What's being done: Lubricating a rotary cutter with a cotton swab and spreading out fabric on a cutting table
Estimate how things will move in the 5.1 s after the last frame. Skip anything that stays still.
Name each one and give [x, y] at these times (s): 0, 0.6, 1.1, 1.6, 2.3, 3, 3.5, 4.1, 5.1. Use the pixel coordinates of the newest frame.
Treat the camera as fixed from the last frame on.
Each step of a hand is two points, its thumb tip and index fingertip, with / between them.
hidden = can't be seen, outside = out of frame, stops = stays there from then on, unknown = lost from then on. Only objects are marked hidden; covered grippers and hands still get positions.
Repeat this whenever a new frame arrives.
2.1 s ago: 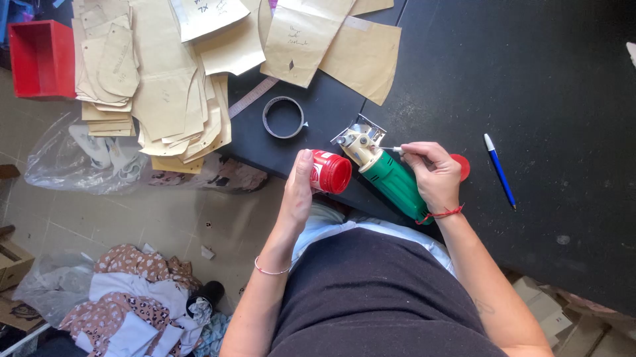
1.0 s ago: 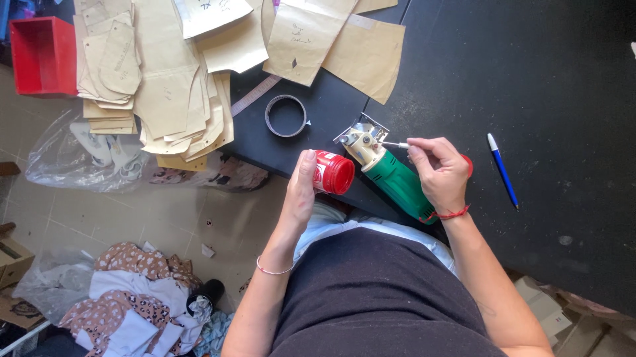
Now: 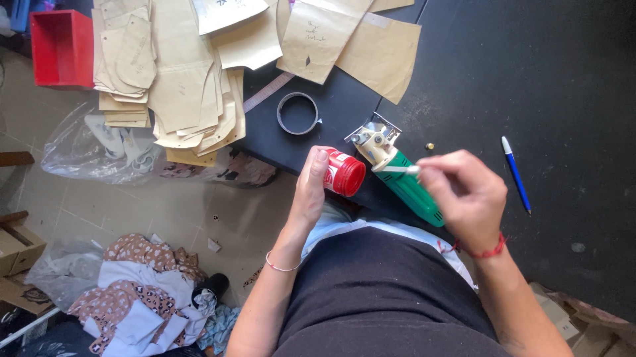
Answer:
red plastic jar: [344, 173] [346, 171] [344, 168] [346, 170] [342, 167] [333, 162] stops
thin white-handled swab applicator: [405, 170] [369, 187] [397, 176] [373, 188] [382, 187] [408, 149] stops
left hand: [324, 151]/[342, 156] [331, 152]/[342, 153] [323, 150]/[339, 152] [330, 153]/[344, 144] [319, 157]/[337, 138] [309, 150]/[326, 137] stops
right hand: [421, 167]/[419, 162] [380, 188]/[375, 186] [415, 174]/[409, 167] [382, 191]/[378, 188] [396, 189]/[392, 182] [420, 152]/[419, 146] [423, 152]/[423, 146] [416, 143]/[414, 138] [421, 143]/[419, 139]

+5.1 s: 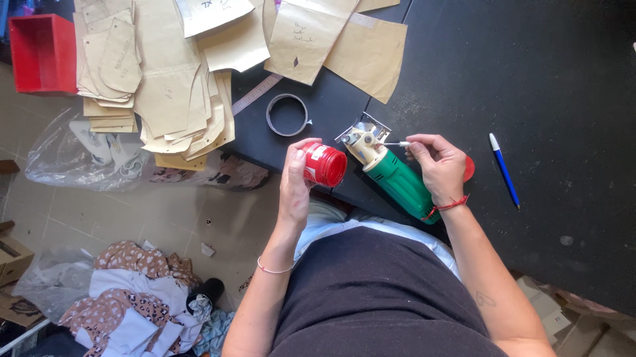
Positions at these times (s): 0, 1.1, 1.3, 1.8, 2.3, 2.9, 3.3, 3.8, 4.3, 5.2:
thin white-handled swab applicator: [399, 144] [401, 145] [400, 146] [400, 145] [412, 147] [350, 175] [358, 174] [365, 182] [406, 148] [405, 146]
left hand: [298, 153]/[317, 140] [302, 153]/[319, 141] [302, 153]/[321, 140] [304, 151]/[322, 140] [297, 151]/[326, 149] [309, 150]/[329, 166] [313, 152]/[325, 166] [311, 152]/[322, 166] [301, 149]/[323, 161] [298, 155]/[320, 161]
right hand: [412, 141]/[409, 137] [414, 143]/[412, 139] [413, 145]/[411, 140] [408, 146]/[409, 144] [424, 147]/[425, 142] [357, 181]/[352, 179] [367, 180]/[363, 178] [378, 177]/[373, 176] [418, 152]/[418, 144] [415, 149]/[415, 142]

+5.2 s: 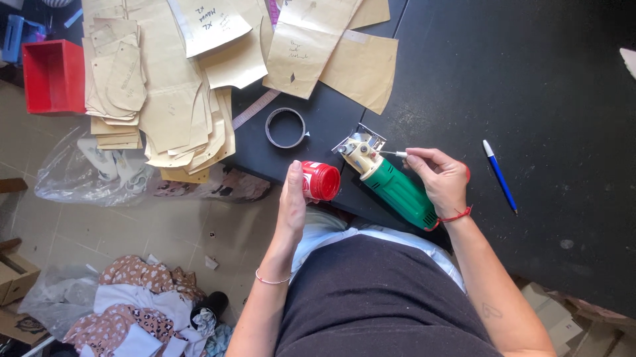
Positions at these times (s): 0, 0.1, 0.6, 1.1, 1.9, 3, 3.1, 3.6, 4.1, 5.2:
red plastic jar: [320, 180] [320, 181] [320, 181] [320, 181] [323, 177] [326, 177] [326, 176] [323, 174] [321, 174] [305, 156]
thin white-handled swab applicator: [397, 154] [397, 156] [394, 156] [394, 156] [395, 153] [395, 151] [398, 149] [356, 183] [356, 188] [234, 174]
left hand: [293, 165]/[316, 170] [293, 165]/[316, 171] [294, 164]/[317, 168] [294, 164]/[317, 169] [298, 161]/[326, 171] [305, 164]/[323, 163] [304, 164]/[323, 162] [302, 161]/[319, 156] [294, 162]/[312, 156] [146, 196]/[150, 194]
right hand: [408, 156]/[407, 149] [407, 157]/[406, 150] [401, 161]/[404, 153] [401, 158]/[405, 154] [401, 155]/[405, 149] [404, 153]/[405, 150] [407, 151]/[409, 148] [365, 184]/[363, 182] [363, 189]/[360, 189] [188, 185]/[188, 177]

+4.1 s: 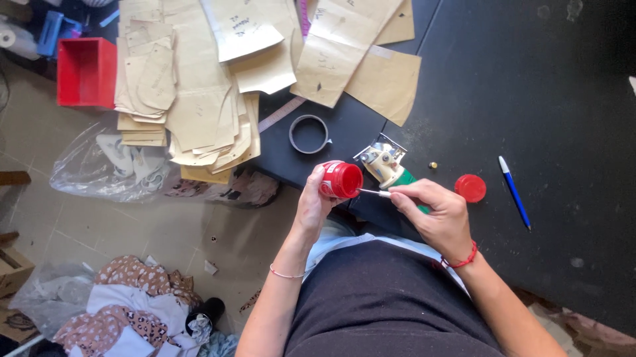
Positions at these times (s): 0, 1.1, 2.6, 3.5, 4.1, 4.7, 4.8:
red plastic jar: [341, 179] [325, 162] [325, 162] [325, 162] [314, 167] [294, 195] [291, 198]
thin white-handled swab applicator: [381, 193] [277, 173] [123, 151] [184, 57] stops
round red jar lid: [470, 188] hidden hidden [444, 182] [458, 175] [291, 192] [285, 197]
cream fabric scrap: [116, 155] [116, 155] [100, 147] [112, 148] stops
left hand: [322, 166]/[337, 161] [173, 191]/[176, 189] [110, 157]/[110, 164] [278, 183]/[278, 144] [322, 183]/[306, 149] [294, 210]/[297, 171] [285, 193]/[294, 175]
right hand: [392, 193]/[390, 193] [218, 182]/[217, 175] [61, 148]/[65, 145] [434, 190]/[451, 176] [447, 177]/[469, 161] [290, 217]/[294, 177] [283, 224]/[291, 183]

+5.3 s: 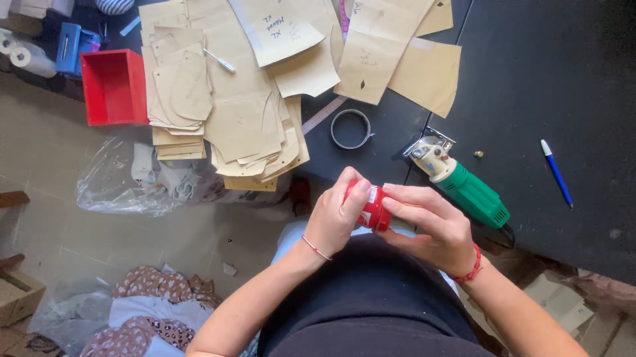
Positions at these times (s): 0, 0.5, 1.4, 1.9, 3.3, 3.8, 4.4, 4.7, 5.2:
red plastic jar: [366, 205] [333, 204] [181, 201] [95, 78] [110, 99] stops
round red jar lid: [384, 209] [340, 206] [166, 191] [84, 68] [105, 97] stops
small brass screw cap: [479, 154] [479, 154] [479, 154] [479, 154] [441, 158] stops
left hand: [367, 184]/[366, 192] [314, 178]/[316, 200] [129, 221]/[136, 182] [106, 83]/[66, 62] [369, 186]/[356, 186] [356, 171]/[345, 181] stops
right hand: [373, 228]/[380, 202] [343, 229]/[343, 189] [179, 158]/[181, 152] [288, 161]/[292, 144] [445, 159]/[442, 150] [442, 160]/[442, 155] [438, 156]/[444, 158] stops

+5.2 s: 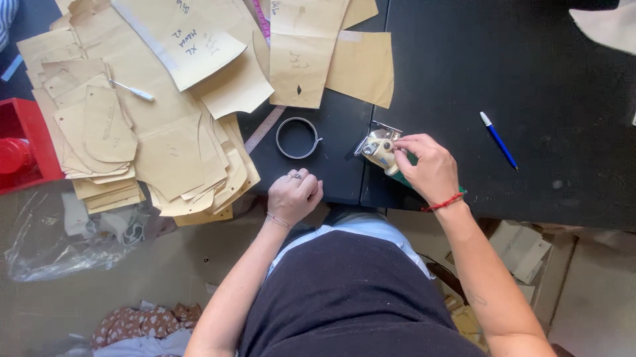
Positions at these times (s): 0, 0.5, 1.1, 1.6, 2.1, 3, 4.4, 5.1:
small brass screw cap: [394, 148] [379, 156] [378, 158] hidden hidden [414, 151] stops
white fabric scrap: hidden hidden hidden hidden [86, 215] [297, 216] [336, 206] [334, 203]
left hand: [319, 182]/[308, 194] [309, 186]/[301, 196] [229, 242]/[224, 254] [126, 224]/[94, 213] [89, 224]/[84, 224] [281, 228]/[270, 223] [331, 211]/[317, 208] [331, 208]/[317, 205]

